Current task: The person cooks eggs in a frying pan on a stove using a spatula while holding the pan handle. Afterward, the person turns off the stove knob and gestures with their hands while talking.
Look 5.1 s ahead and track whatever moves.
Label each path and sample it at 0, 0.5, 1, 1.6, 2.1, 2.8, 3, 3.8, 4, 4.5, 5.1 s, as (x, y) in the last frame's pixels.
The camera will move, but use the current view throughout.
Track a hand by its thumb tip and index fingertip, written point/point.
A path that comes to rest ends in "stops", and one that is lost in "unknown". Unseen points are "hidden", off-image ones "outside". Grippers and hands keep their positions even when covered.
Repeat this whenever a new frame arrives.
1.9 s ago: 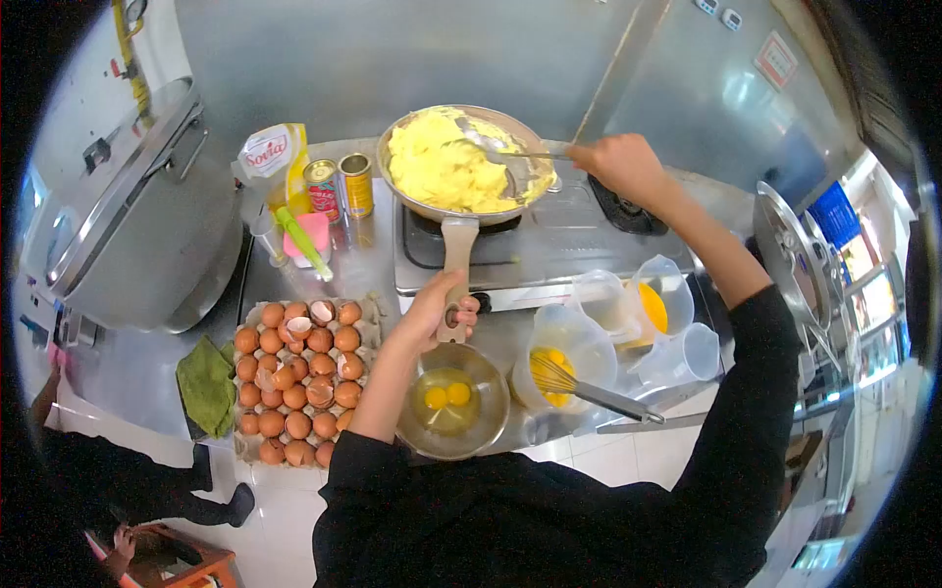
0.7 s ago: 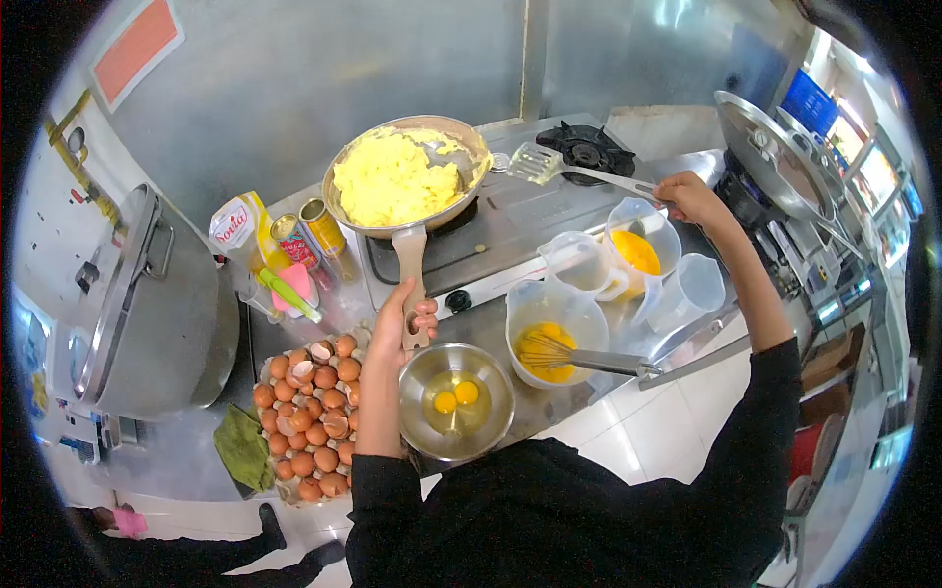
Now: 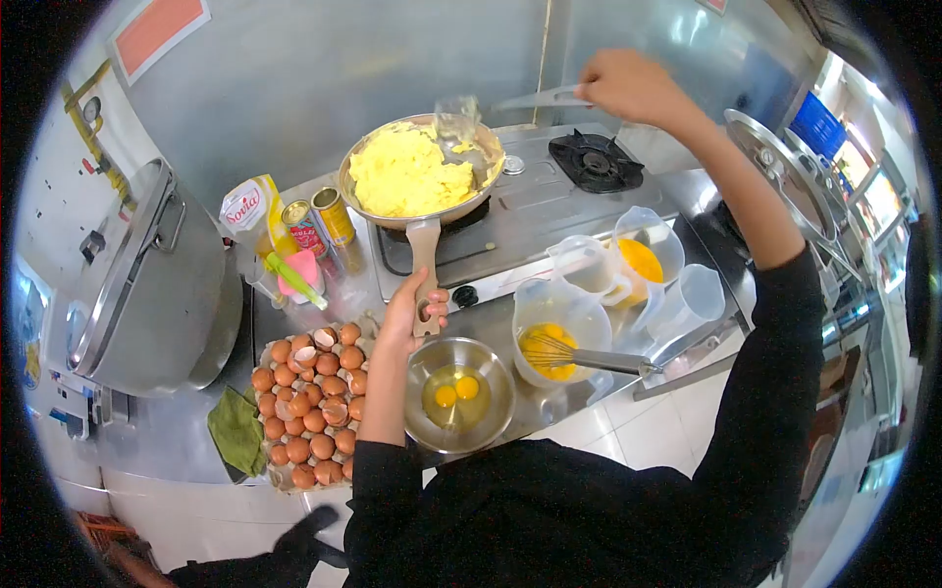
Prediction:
frying pan with scrambled eggs: (421, 171) (402, 170) (401, 156) (399, 162) (395, 166) (394, 163) (397, 164) (399, 167) (400, 166) (400, 158) (408, 154)
slotted metal spatula: (515, 104) (469, 127) (436, 131) (460, 159) (426, 126) (420, 145) (430, 170) (412, 128) (466, 85) (509, 136) (452, 138)
left hand: (424, 269)/(431, 279) (423, 276)/(425, 286) (396, 262)/(402, 269) (398, 263)/(407, 271) (404, 265)/(408, 274) (408, 264)/(411, 271) stops
right hand: (581, 90)/(594, 88) (507, 119)/(511, 117) (483, 121)/(470, 113) (547, 165)/(538, 160) (468, 94)/(490, 92) (472, 136)/(454, 132) (514, 156)/(481, 156) (447, 98)/(448, 95) (496, 52)/(495, 52) (554, 104)/(555, 105) (504, 116)/(527, 128)

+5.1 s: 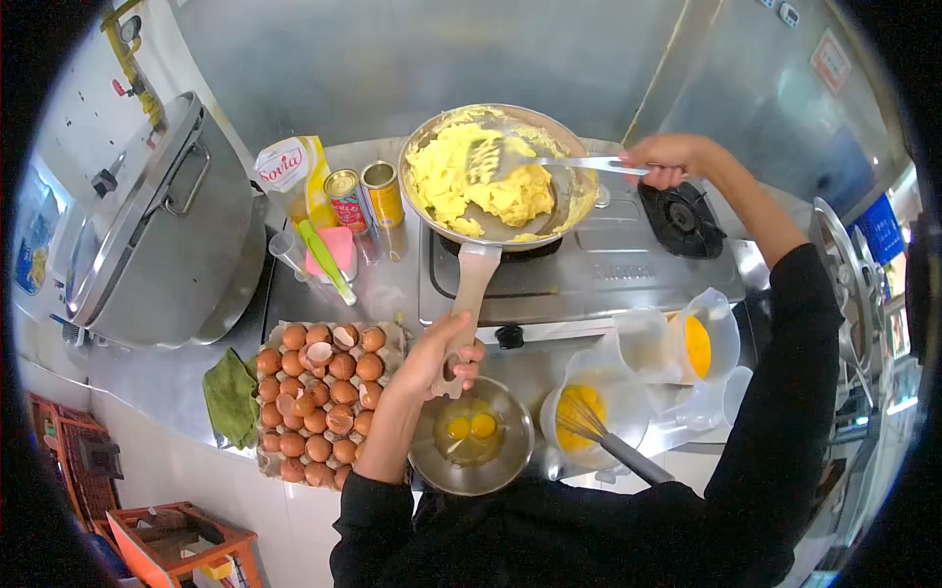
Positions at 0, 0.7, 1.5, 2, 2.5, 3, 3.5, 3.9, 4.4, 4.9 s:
slotted metal spatula: (552, 162) (573, 201) (544, 152) (546, 231) (512, 211) (615, 165) (557, 195) (535, 270) (603, 169) (608, 164)
left hand: (468, 314)/(473, 321) (471, 317)/(471, 324) (474, 320)/(474, 329) (483, 325)/(486, 331) (481, 327)/(481, 335) (481, 334)/(483, 340) (484, 334)/(481, 341) (483, 336)/(481, 343) (483, 330)/(486, 337) (494, 338)/(497, 354)
right hand: (622, 156)/(643, 181) (640, 189)/(622, 183) (631, 156)/(619, 160) (640, 243)/(611, 226) (559, 227)/(557, 221) (677, 150)/(683, 158) (633, 229)/(607, 210) (603, 288)/(598, 271) (669, 145)/(669, 149) (693, 201)/(687, 192)

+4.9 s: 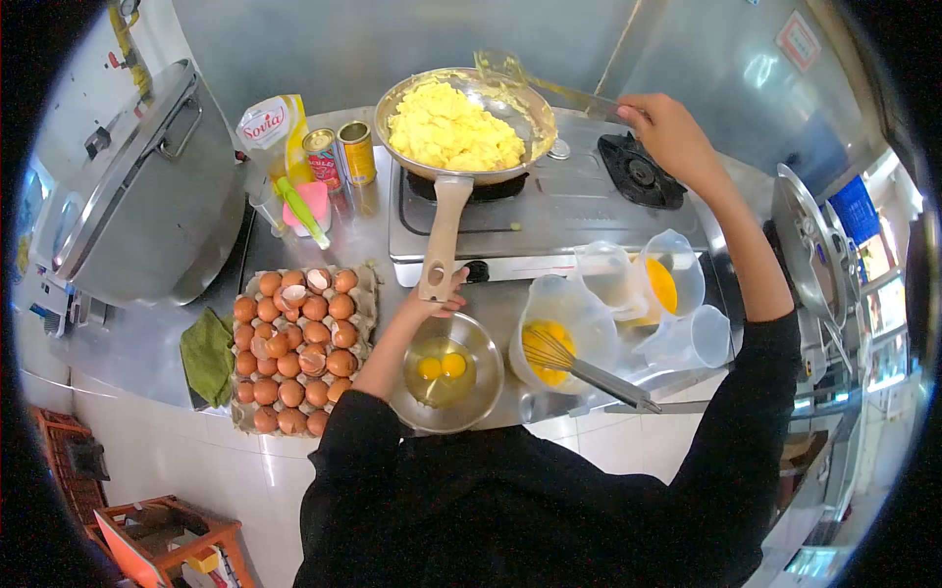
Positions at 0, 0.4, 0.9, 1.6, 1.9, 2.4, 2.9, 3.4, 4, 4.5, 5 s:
slotted metal spatula: (552, 88) (562, 146) (532, 157) hidden hidden hidden hidden hidden hidden hidden hidden
left hand: (460, 267)/(464, 288) (484, 270)/(481, 281) (486, 306)/(471, 301) unknown
right hand: (628, 112)/(625, 110) (621, 185)/(627, 196) (608, 182)/(605, 173) unknown

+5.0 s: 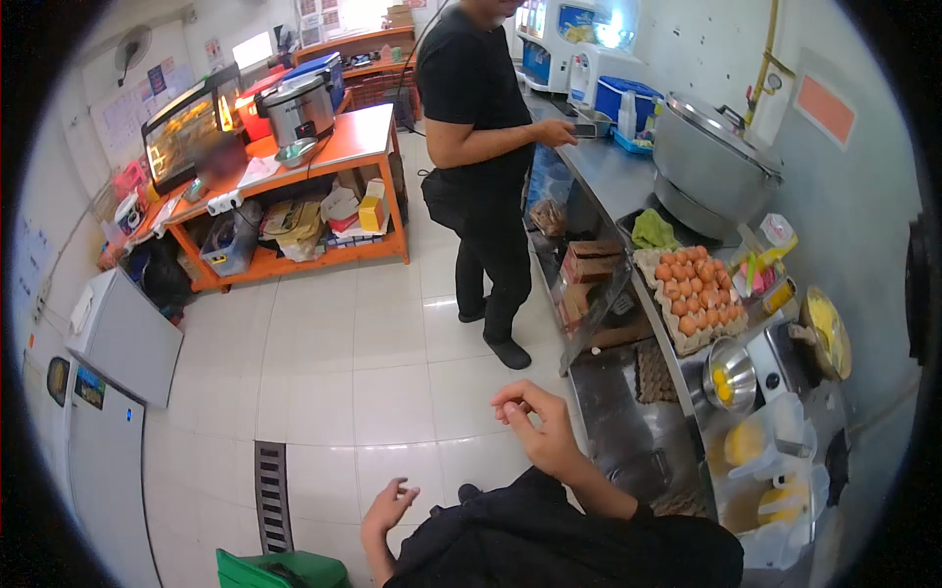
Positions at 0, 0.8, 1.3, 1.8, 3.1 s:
left hand: (414, 490)/(404, 479) (413, 342)/(477, 292) unknown
right hand: (510, 406)/(499, 404) (561, 411)/(562, 391) (543, 409)/(545, 388) (680, 361)/(690, 332) (251, 196)/(277, 166)

